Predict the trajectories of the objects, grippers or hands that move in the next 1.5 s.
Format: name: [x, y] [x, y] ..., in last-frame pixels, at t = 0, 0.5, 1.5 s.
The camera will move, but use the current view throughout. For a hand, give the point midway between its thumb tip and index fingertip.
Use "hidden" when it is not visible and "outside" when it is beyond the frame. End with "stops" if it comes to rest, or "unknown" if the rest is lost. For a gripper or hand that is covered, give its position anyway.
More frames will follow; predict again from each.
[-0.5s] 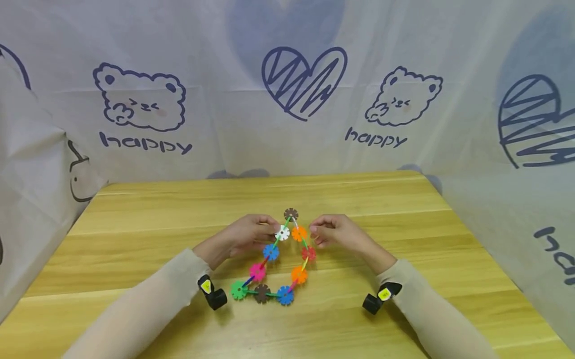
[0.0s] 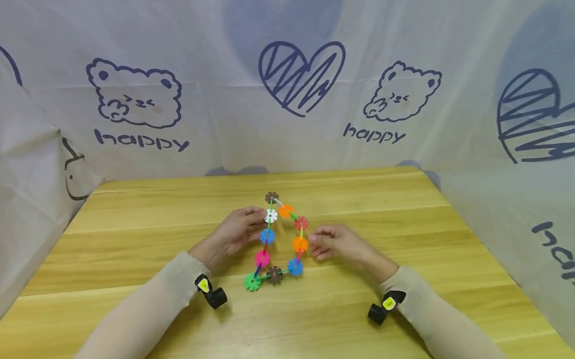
ring of colorful interlocking snowflake blocks: [279, 245] [281, 237] [293, 243]
left hand: [266, 211] [260, 209] [249, 236]
right hand: [306, 238] [303, 246] [317, 226]

